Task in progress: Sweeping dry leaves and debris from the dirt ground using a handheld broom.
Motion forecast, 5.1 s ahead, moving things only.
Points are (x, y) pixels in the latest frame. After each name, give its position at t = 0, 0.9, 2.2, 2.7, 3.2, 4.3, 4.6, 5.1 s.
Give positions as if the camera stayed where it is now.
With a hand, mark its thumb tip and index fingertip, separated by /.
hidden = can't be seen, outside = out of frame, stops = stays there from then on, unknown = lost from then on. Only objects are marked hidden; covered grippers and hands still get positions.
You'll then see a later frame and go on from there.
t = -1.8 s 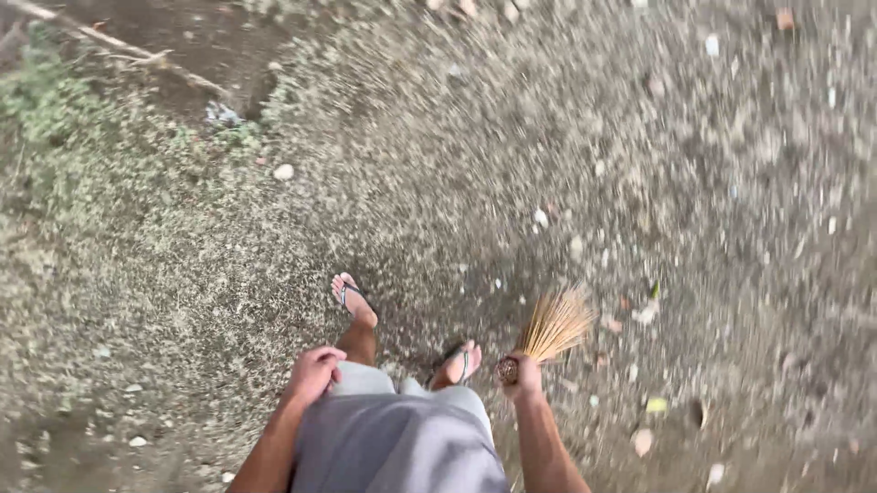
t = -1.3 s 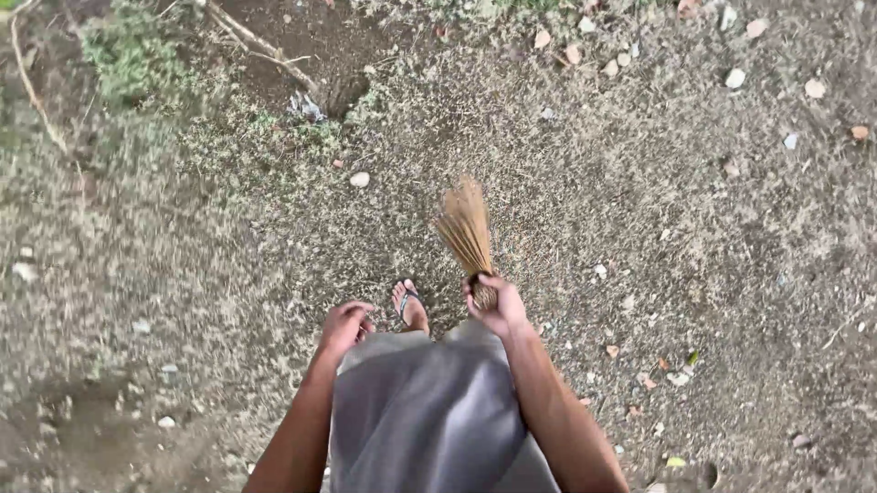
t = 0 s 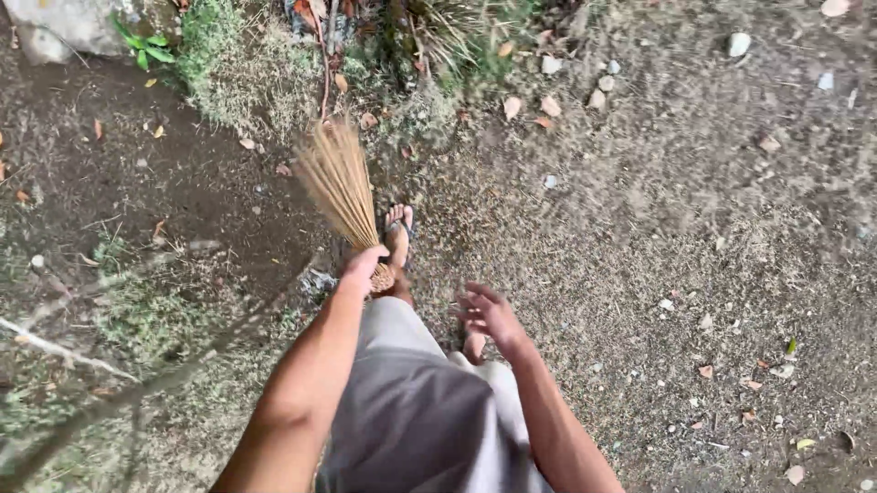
straw hand broom: (348, 205) (318, 128) (390, 158) (482, 155) (517, 173) (511, 278) (580, 295) (624, 288)
left hand: (388, 252)/(379, 248) (323, 191)/(318, 182) (363, 215)/(363, 191) (408, 185)/(431, 157) (440, 196)/(456, 166) (523, 312)/(519, 321) (552, 353)/(547, 342) (601, 343)/(594, 314)
right hand: (473, 294)/(465, 284) (421, 261)/(415, 255) (419, 300)/(418, 293) (438, 286)/(436, 277) (446, 287)/(441, 280) (547, 391)/(539, 379) (540, 395)/(532, 383) (546, 391)/(538, 378)

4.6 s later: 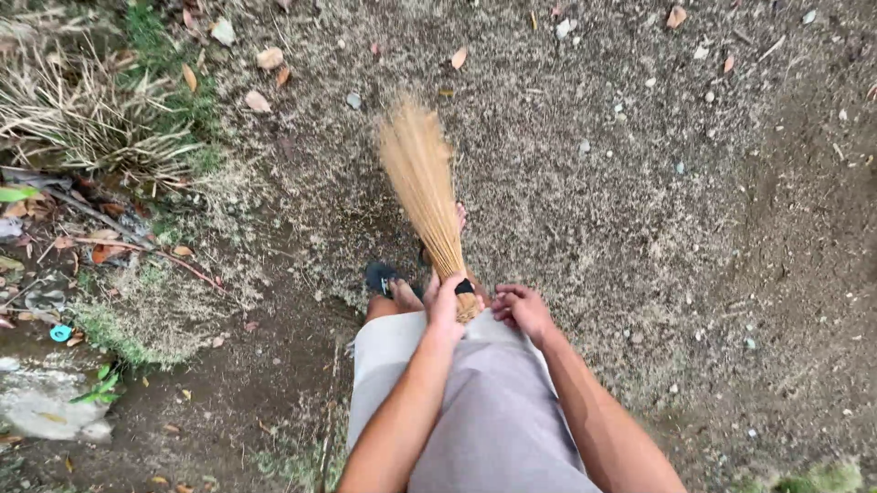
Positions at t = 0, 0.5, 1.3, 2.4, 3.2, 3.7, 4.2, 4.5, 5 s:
straw hand broom: (429, 203) (443, 155) (233, 112) (207, 79) outside outside outside outside outside
left hand: (461, 274)/(455, 265) (480, 221)/(456, 200) (243, 213)/(216, 182) (273, 132)/(253, 126) (196, 25)/outside (87, 102)/(57, 60) (44, 61)/(7, 15) (5, 40)/(46, 65) outside
right hand: (505, 295)/(496, 289) (506, 286)/(495, 281) (379, 204)/(374, 203) (308, 142)/(304, 143) (318, 74)/(314, 78) (200, 51)/(206, 54) (113, 29)/(132, 37) outside/(26, 34) (22, 96)/(77, 58)

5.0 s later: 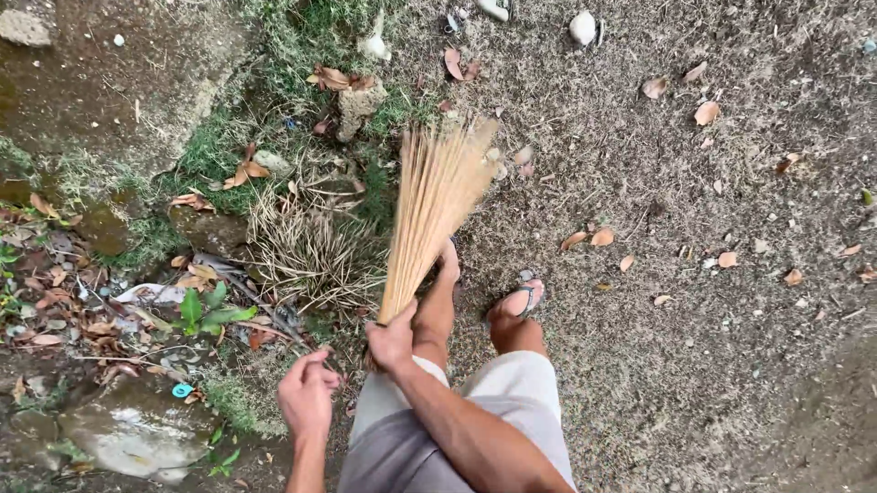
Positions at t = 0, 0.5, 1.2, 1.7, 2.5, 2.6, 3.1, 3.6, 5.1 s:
straw hand broom: (426, 226) (417, 231) (473, 107) (474, 95) (303, 97) (265, 115) (294, 56) (395, 36) (724, 15)
left hand: (317, 363)/(327, 350) (380, 303)/(386, 294) (355, 294)/(364, 282) (404, 248)/(413, 239) (217, 244)/(233, 236) (212, 249)/(228, 241) (234, 229)/(253, 223) (275, 191)/(291, 191) outside/(499, 19)
right hand: (373, 323)/(417, 295) (431, 305)/(454, 279) (421, 192)/(449, 167) (456, 187)/(464, 159) (263, 197)/(293, 179) (256, 200)/(299, 161) (305, 138)/(320, 110) (392, 111)/(408, 84) (657, 46)/(655, 54)

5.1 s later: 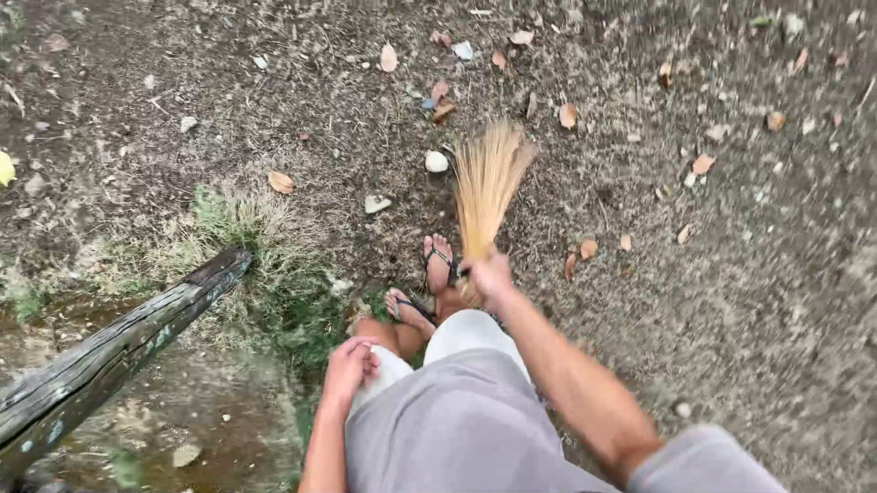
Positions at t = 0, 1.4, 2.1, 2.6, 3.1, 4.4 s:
straw hand broom: (485, 203) (351, 93) outside (426, 132) (464, 66) (453, 10)
left hand: (366, 345)/(377, 342) (364, 183)/(373, 193) (354, 256)/(371, 258) (351, 231)/(365, 235) (364, 217)/(379, 223) outside
right hand: (465, 264)/(471, 251) (385, 161)/(370, 172) (464, 87)/(466, 63) (432, 218)/(443, 183) (491, 149)/(501, 118) (386, 52)/(412, 60)

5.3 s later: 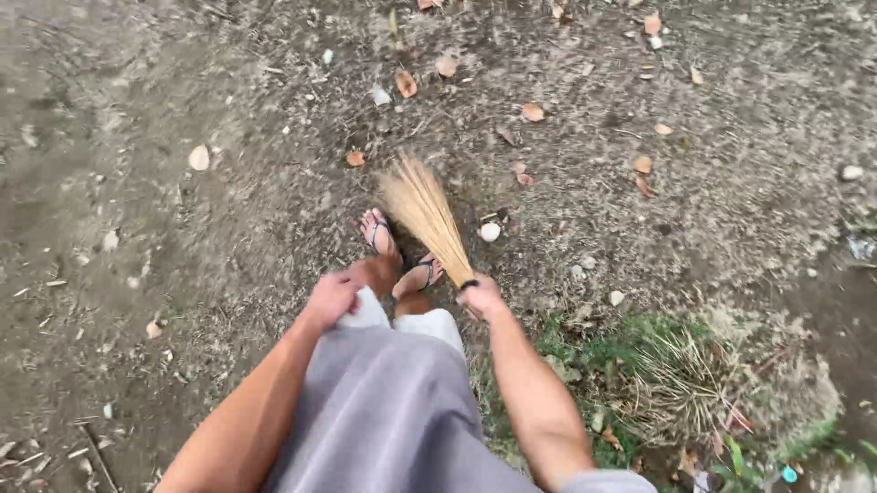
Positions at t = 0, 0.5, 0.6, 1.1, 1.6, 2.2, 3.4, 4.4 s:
straw hand broom: (429, 223) (481, 247) (481, 254) (258, 90) (301, 94) (429, 103) (627, 253) (575, 146)
left hand: (359, 283)/(362, 292) (416, 280)/(419, 271) (412, 259)/(391, 265) (265, 186)/(274, 199) (314, 187)/(328, 192) (396, 151)/(410, 159) (469, 170)/(468, 175) (405, 88)/(408, 98)
right hand: (458, 299)/(458, 279) (461, 308)/(468, 305) (452, 291)/(458, 290) (281, 211)/(297, 188) (285, 174)/(334, 178) (376, 273)/(390, 279) (591, 272)/(590, 278) (531, 151)/(545, 177)

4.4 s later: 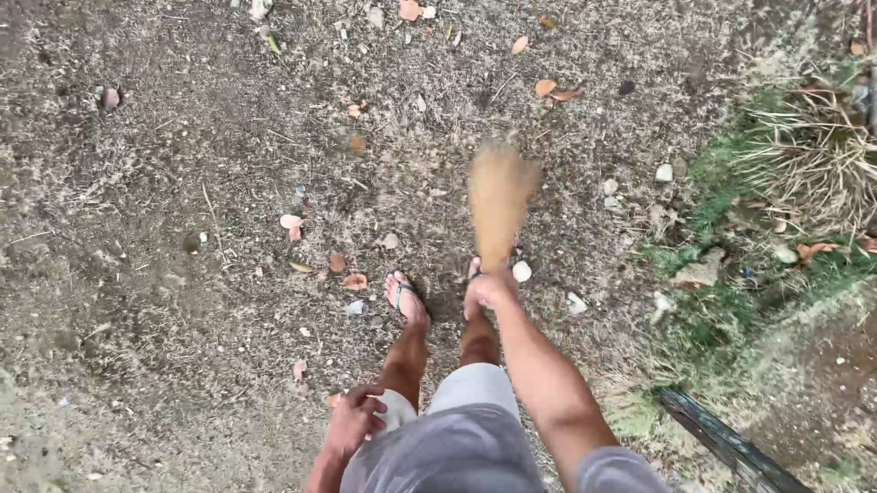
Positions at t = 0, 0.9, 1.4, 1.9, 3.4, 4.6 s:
straw hand broom: (497, 219) (354, 230) (687, 130) (666, 25) (311, 233) (321, 90)
left hand: (372, 402)/(381, 393) (347, 344)/(359, 339) (407, 256)/(417, 257) (452, 189)/(459, 194) (336, 331)/(350, 322) (334, 185)/(346, 183)
right hand: (480, 272)/(510, 263) (462, 304)/(469, 302) (627, 180)/(629, 184) (652, 106)/(656, 89) (384, 264)/(381, 252) (400, 133)/(393, 114)

